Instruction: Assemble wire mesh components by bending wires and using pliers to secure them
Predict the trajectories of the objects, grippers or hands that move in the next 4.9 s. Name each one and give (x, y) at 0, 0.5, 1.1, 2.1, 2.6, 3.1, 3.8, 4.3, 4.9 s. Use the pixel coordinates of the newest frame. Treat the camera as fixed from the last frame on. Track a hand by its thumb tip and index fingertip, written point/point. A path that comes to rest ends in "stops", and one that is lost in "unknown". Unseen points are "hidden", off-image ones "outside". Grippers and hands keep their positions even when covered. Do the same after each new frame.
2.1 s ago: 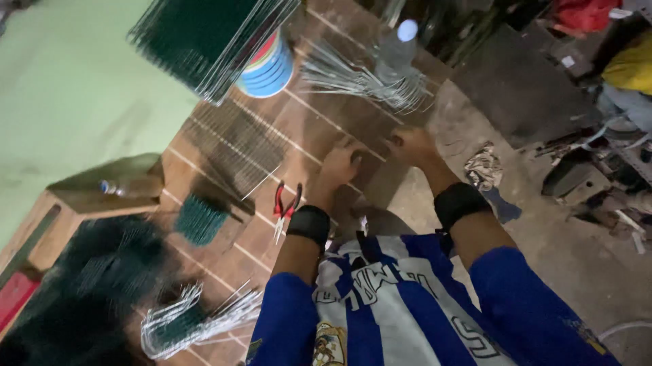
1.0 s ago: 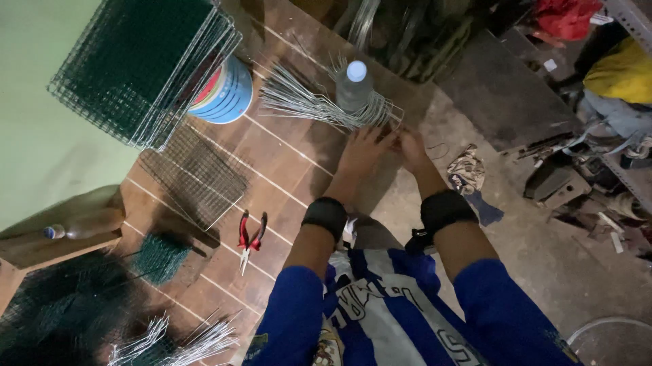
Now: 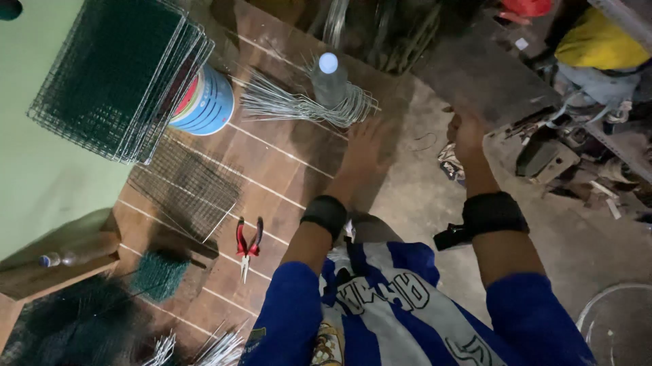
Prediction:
bent U-shaped silver wire: (432, 126) (357, 122) (255, 187) (266, 216) (266, 231) (271, 227) (273, 227) (271, 232) (262, 253)
small green mesh piece: hidden hidden hidden (206, 254) (217, 253) (219, 252) (219, 246) (215, 253) (210, 269)
left hand: (393, 160)/(390, 122) (352, 151)/(331, 109) (262, 197)/(258, 171) (205, 281)/(203, 282) (208, 281)/(204, 283) (207, 278)/(204, 280) (216, 269)/(206, 270) (212, 278)/(201, 281) (203, 295)/(188, 301)
right hand: (455, 103)/(447, 110) (357, 94)/(352, 105) (276, 179)/(267, 169) (280, 207)/(285, 204) (231, 231)/(236, 229) (230, 236)/(234, 234) (235, 234)/(232, 228) (230, 234)/(229, 225) (222, 250)/(222, 237)

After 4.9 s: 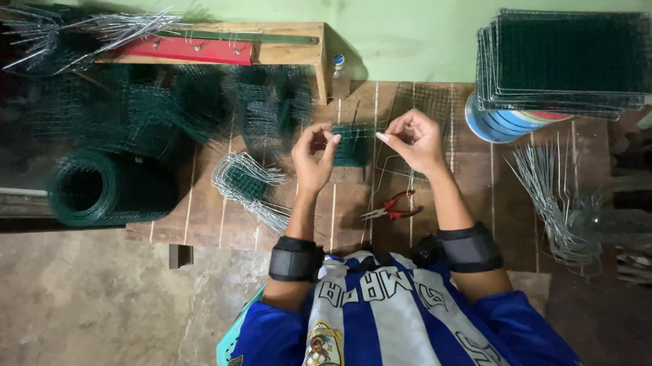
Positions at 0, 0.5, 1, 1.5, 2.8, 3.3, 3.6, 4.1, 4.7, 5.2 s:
bent U-shaped silver wire: (394, 171) (394, 168) (393, 168) (396, 167) (401, 168) (405, 141) (402, 121) (393, 116) stops
small green mesh piece: (358, 133) (360, 136) (361, 142) (353, 146) (372, 140) (388, 141) (390, 135) (388, 138) (390, 140) (387, 144)
left hand: (337, 136)/(329, 127) (342, 144)/(334, 133) (347, 164)/(347, 157) (343, 168)/(343, 161) (347, 153)/(347, 144) (363, 149)/(366, 139) (363, 142)/(367, 135) (364, 142)/(368, 135) (365, 150)/(369, 137) (362, 148)/(362, 142)
right hand: (383, 135)/(398, 131) (385, 143)/(386, 134) (387, 158)/(387, 151) (409, 186)/(416, 179) (426, 184)/(423, 180) (421, 164)/(422, 162) (420, 150)/(422, 148) (415, 148)/(420, 143) (417, 148)/(418, 139) (416, 154)/(424, 130)

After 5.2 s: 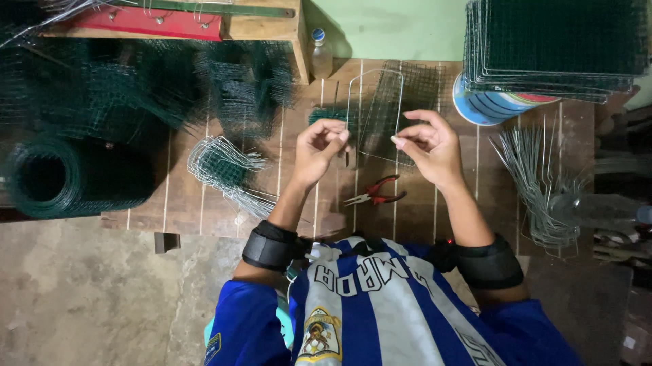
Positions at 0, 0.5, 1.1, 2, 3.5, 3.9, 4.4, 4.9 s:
bent U-shaped silver wire: (374, 104) (385, 111) (391, 114) (386, 112) (375, 125) (367, 125) stops
small green mesh piece: (370, 130) (345, 130) (334, 175) hidden hidden hidden hidden hidden
left hand: (344, 136)/(344, 129) (319, 137)/(319, 135) (325, 161)/(320, 151) (351, 132)/(355, 153) (349, 131)/(348, 165) (344, 130)/(350, 146) (345, 129)/(349, 133) (342, 127)/(339, 150)
right hand: (398, 141)/(407, 115) (406, 144)/(402, 135) (409, 152)/(404, 146) (401, 135)/(397, 149) (381, 161)/(385, 155) (380, 164)/(381, 161) (380, 162)/(381, 160) (377, 168)/(379, 164)

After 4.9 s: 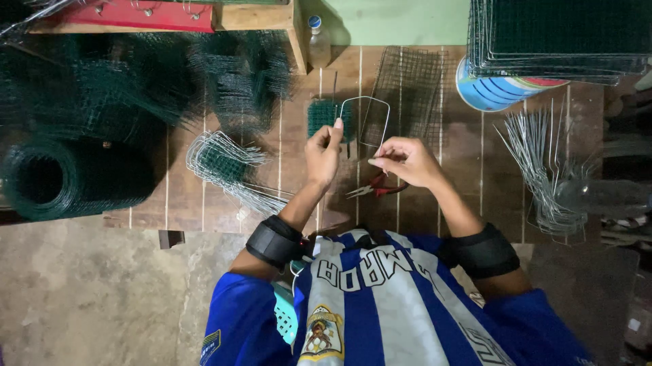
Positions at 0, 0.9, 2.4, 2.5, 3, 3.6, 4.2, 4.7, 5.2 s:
bent U-shaped silver wire: (364, 122) (376, 112) (365, 119) (364, 120) (374, 114) (368, 124) (386, 132) (393, 116) (386, 113)
small green mesh piece: hidden hidden hidden hidden hidden hidden (340, 184) (348, 156) (357, 128)
left hand: (339, 123)/(337, 146) (350, 139)/(351, 117) (335, 124)/(340, 142) (334, 123)/(338, 142) (337, 129)/(350, 124) (336, 151)/(341, 148) (343, 181)/(337, 179) (333, 152)/(335, 151) (341, 127)/(341, 121)
right hand: (376, 163)/(378, 159) (393, 146)/(389, 142) (387, 137)/(383, 152) (385, 137)/(382, 153) (394, 129)/(387, 144) (387, 138)/(383, 136) (406, 150)/(400, 156) (419, 138)/(416, 147) (407, 130)/(402, 137)

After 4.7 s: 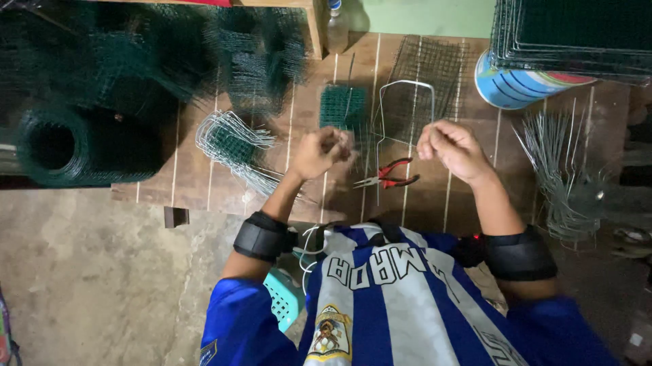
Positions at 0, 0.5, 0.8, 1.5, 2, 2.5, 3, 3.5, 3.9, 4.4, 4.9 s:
bent U-shaped silver wire: (405, 110) (399, 106) (397, 110) (392, 98) (399, 87) (397, 86) (395, 83) (399, 83) (395, 80) (382, 73) (390, 76)
small green mesh piece: (357, 149) (368, 120) (376, 117) (374, 114) (391, 104) (390, 102) (391, 100) (396, 93) (393, 93) (381, 87) (388, 90)
left hand: (342, 144)/(344, 144) (351, 119)/(352, 113) (352, 119)/(349, 113) (342, 112)/(339, 111) (357, 102)/(358, 103) (357, 103)/(350, 93) (362, 107)/(355, 95) (369, 112)/(373, 94) (364, 108)/(370, 98) (356, 101)/(362, 94) (362, 104)/(367, 95)
right hand: (432, 134)/(427, 144) (419, 125)/(414, 132) (423, 118)/(413, 120) (424, 106)/(415, 125) (428, 101)/(419, 118) (422, 103)/(413, 113) (419, 102)/(410, 103) (421, 99)/(425, 92) (428, 99)/(424, 95) (409, 110)/(405, 100) (406, 117)/(402, 111)

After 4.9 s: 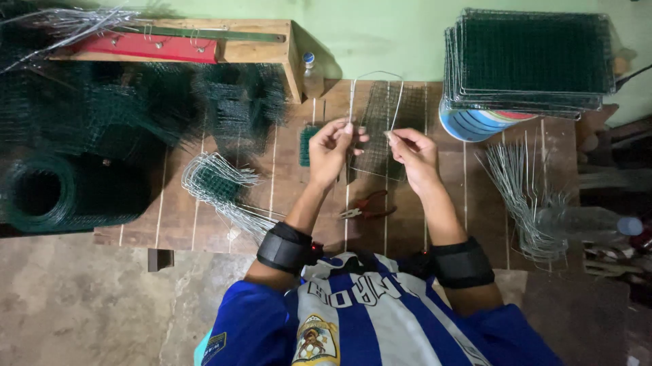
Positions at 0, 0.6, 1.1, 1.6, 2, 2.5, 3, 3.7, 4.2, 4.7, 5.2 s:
bent U-shaped silver wire: (374, 104) (381, 101) (376, 104) (367, 110) (363, 115) (386, 105) (373, 110) (375, 103) stops
left hand: (349, 129)/(354, 121) (342, 133)/(350, 143) (346, 137)/(361, 132) (347, 150)/(353, 132) (352, 154)/(348, 146) (338, 131)/(339, 123) (347, 136)/(350, 119) (349, 133)/(346, 125) (349, 136)/(347, 129) stops
right hand: (390, 140)/(386, 135) (398, 135)/(397, 128) (396, 134)/(396, 129) (391, 143)/(391, 139) (392, 143)/(392, 139) (404, 136)/(404, 132) (399, 142)/(399, 135) (400, 135)/(395, 131) (401, 133)/(395, 125) stops

